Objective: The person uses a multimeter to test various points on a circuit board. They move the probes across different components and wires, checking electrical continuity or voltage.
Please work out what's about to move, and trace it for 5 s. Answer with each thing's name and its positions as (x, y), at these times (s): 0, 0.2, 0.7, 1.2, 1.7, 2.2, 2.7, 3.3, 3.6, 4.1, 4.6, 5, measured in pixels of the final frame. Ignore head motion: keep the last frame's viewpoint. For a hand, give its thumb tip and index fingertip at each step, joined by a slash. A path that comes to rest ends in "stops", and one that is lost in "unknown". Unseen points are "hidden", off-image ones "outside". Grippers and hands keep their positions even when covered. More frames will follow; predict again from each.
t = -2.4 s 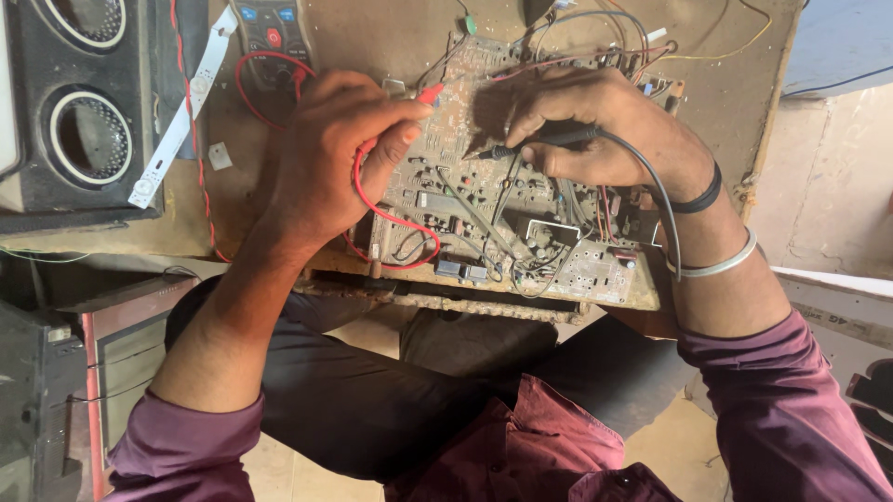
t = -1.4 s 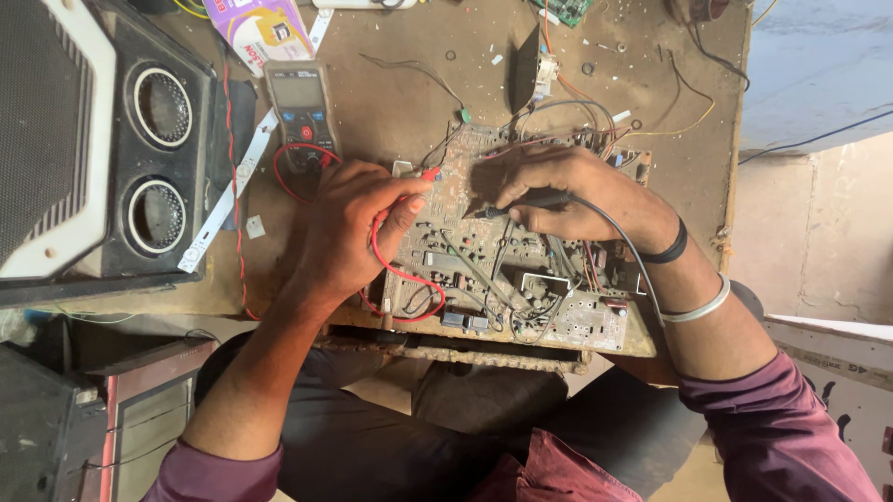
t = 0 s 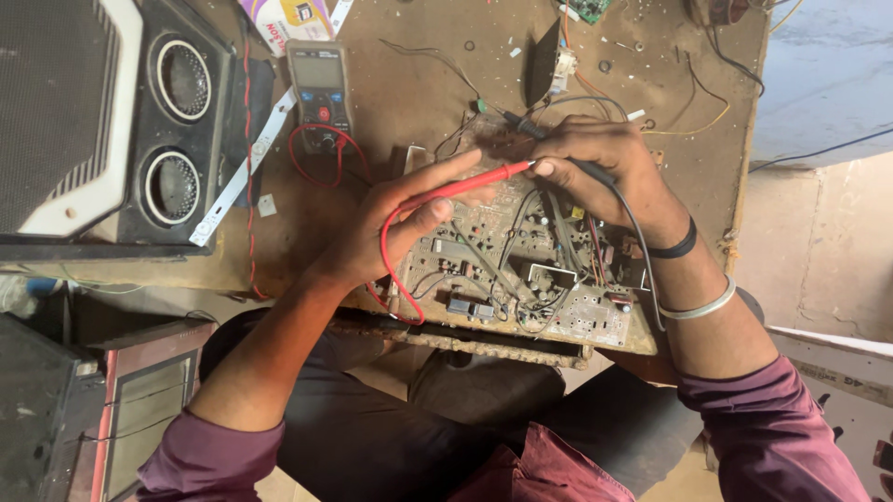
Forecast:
red multimeter probe: (467, 184) (471, 174) (461, 172) (482, 179) (474, 177) (459, 162) (465, 188) (456, 186) (392, 127) (409, 154) (416, 157) (416, 158)
black multimeter probe: (565, 152) (568, 150) (564, 172) (575, 149) (569, 149) (561, 162) (560, 170) (557, 171) (549, 144) (550, 180) (556, 156) (562, 161)
left hand: (451, 211)/(473, 155) (441, 198)/(451, 157) (418, 178)/(413, 163) (437, 205)/(432, 193) (424, 202)/(425, 192) (413, 172)/(412, 145) (445, 210)/(441, 183) (445, 203)/(441, 178) (378, 144)/(372, 123) (408, 163)/(401, 145) (411, 167)/(407, 147) (413, 166)/(409, 148)
right hand: (537, 168)/(536, 164) (540, 161)/(540, 162) (530, 184)/(532, 177) (546, 164)/(542, 154) (540, 162)/(541, 152) (530, 175)/(533, 166) (530, 184)/(527, 165) (523, 183)/(520, 171) (561, 147)/(523, 122) (538, 192)/(528, 168) (542, 162)/(523, 130) (533, 161)/(535, 134)

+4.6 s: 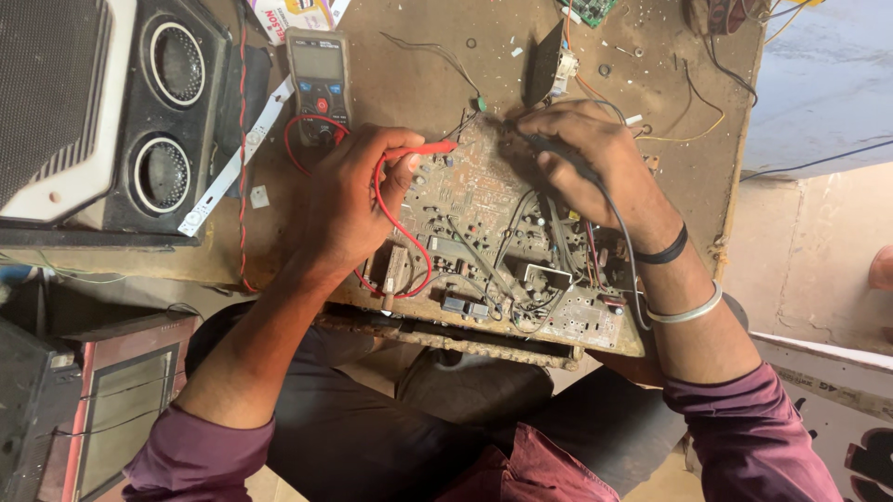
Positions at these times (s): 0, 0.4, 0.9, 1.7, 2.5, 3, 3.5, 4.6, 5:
red multimeter probe: (420, 149) (420, 151) (427, 152) (427, 151) (427, 157) (435, 159) (434, 159) (443, 178) (457, 207)
black multimeter probe: (561, 155) (565, 160) (575, 170) (596, 164) (578, 174) (588, 169) (567, 172) (578, 198) (582, 215)
left hand: (415, 159)/(412, 139) (417, 158)/(414, 140) (422, 165)/(418, 142) (419, 166)/(418, 143) (418, 168)/(419, 145) (427, 171)/(423, 152) (426, 171)/(425, 149) (455, 184)/(453, 172) (484, 217)/(467, 199)
right hand: (547, 160)/(528, 127) (536, 159)/(540, 132) (536, 167)/(526, 145) (538, 159)/(533, 132) (529, 155)/(518, 131) (542, 146)/(533, 131) (534, 165)/(533, 146) (525, 178)/(542, 171) (522, 194)/(538, 188)

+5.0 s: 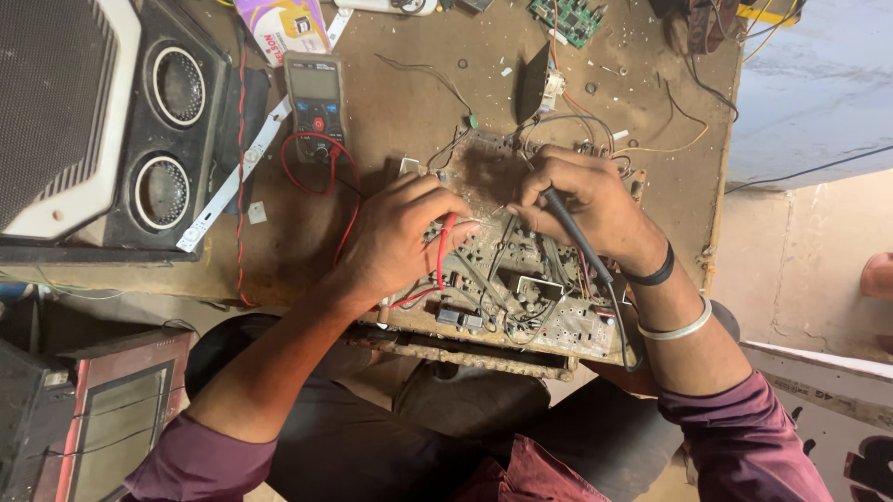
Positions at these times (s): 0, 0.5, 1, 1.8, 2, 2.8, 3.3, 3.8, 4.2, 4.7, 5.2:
red multimeter probe: (449, 223) (461, 232) (448, 209) (438, 182) (425, 189) (446, 218) (441, 215) (402, 154) (400, 163) (411, 180) (419, 194)
black multimeter probe: (572, 229) (578, 227) (580, 224) (539, 256) (557, 237) (563, 246) (572, 235) (623, 169) (597, 179) stops
thin yellow wire: (679, 148) (680, 139) (671, 138) (586, 124) (594, 121) (593, 123) (603, 124) (613, 119) (629, 131) stops
left hand: (477, 232)/(459, 215) (472, 229)/(470, 219) (455, 211)/(457, 207) (432, 183)/(448, 185) (431, 182)/(447, 193) (469, 229)/(470, 222) (468, 223)/(470, 217) (368, 153)/(413, 134) (379, 153)/(415, 143) (398, 163)/(433, 166) (414, 174)/(443, 177)
right hand: (513, 209)/(528, 204) (523, 216)/(527, 207) (530, 208)/(531, 203) (492, 271)/(481, 246) (510, 257)/(485, 224) (506, 253)/(490, 226) (504, 239)/(495, 217) (552, 151)/(548, 133) (532, 166)/(524, 152) stops

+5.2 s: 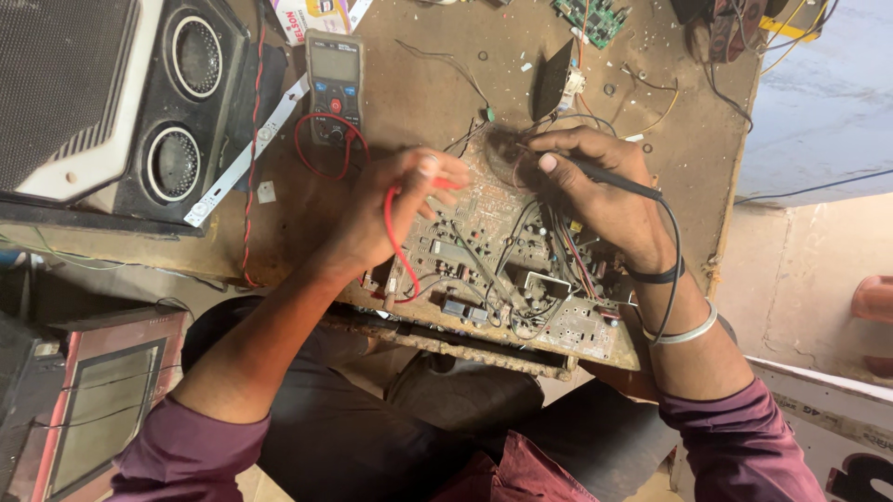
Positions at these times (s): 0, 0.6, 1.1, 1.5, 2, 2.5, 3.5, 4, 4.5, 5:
red multimeter probe: (433, 183) (428, 161) (426, 158) (459, 211) (353, 251) (318, 122) (428, 167) (429, 167) (430, 168) (290, 272)
black multimeter probe: (607, 176) (648, 147) (656, 145) (657, 144) (657, 146) (653, 145) (655, 148) (655, 147) (656, 148) (480, 169)
thin yellow wire: (650, 127) (662, 124) (665, 121) (668, 117) (666, 117) (662, 117) (666, 118) (665, 117) (666, 118) (415, 214)
left hand: (430, 162)/(457, 167) (405, 138)/(435, 129) (408, 141)/(435, 135) (482, 211)/(502, 200) (318, 167)/(369, 262) (271, 96)/(322, 103) (449, 175)/(448, 157) (448, 178)/(448, 162) (446, 180)/(452, 161) (306, 276)/(308, 264)
right hand: (544, 163)/(539, 146) (599, 123)/(583, 120) (605, 117)/(586, 117) (605, 116)/(588, 114) (608, 117)/(593, 116) (603, 117)/(591, 116) (602, 119)/(585, 116) (599, 116)/(583, 114) (603, 118)/(586, 115) (412, 174)/(401, 173)

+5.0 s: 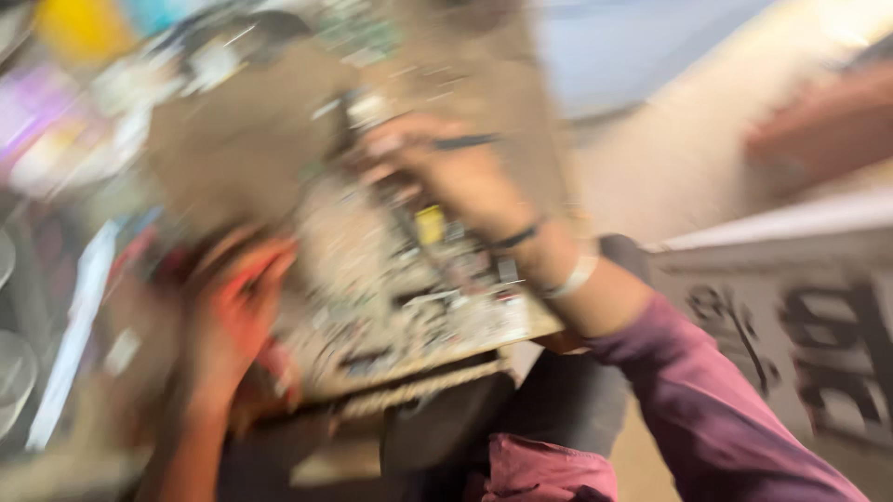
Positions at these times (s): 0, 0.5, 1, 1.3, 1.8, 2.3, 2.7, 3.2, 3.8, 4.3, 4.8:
red multimeter probe: (265, 261) (196, 358) (129, 452) (330, 214) (404, 167) (404, 169) (394, 158) (389, 154) (404, 171) (378, 157) (380, 158)
black multimeter probe: (458, 142) (173, 339) (234, 257) (552, 119) (649, 119) (646, 123) stops
thin yellow wire: (391, 194) (194, 283) (344, 219) (451, 174) (665, 84) (663, 87) (661, 87) (659, 87) (657, 89) stops
left hand: (283, 263)/(284, 251) (204, 452)/(205, 447) (172, 406)/(174, 398) (355, 211)/(355, 202) (430, 172)/(430, 156) (426, 171)/(428, 158) (421, 162)/(418, 155) (412, 161)/(404, 148) (421, 173)/(414, 164) (406, 160)/(405, 146) (407, 149)/(403, 94)
right hand: (385, 151)/(374, 151) (112, 396)/(109, 407) (169, 291)/(150, 295) (475, 108)/(460, 102) (583, 90)/(569, 88) stops

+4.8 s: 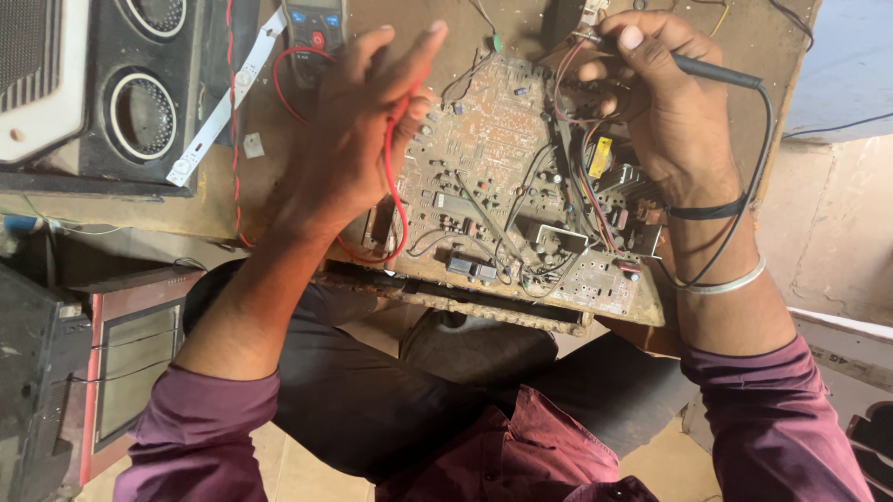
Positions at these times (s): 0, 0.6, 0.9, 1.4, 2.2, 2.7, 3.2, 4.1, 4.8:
red multimeter probe: (402, 106) (438, 131) (434, 127) (445, 123) (442, 127) (412, 110) (411, 114) stops
left hand: (432, 97)/(429, 30) (450, 133)/(476, 59) (443, 128)/(472, 61) (454, 123)/(476, 52) (448, 127)/(468, 69) (436, 117)/(434, 112) (434, 122)/(427, 110) stops
right hand: (632, 34)/(612, 31) (632, 29)/(614, 35) (632, 34)/(617, 42) (635, 24)/(621, 35) (640, 35)/(628, 48) (642, 31)/(623, 35) (640, 24)/(622, 21) (638, 24)/(623, 22) (615, 41)/(614, 33)

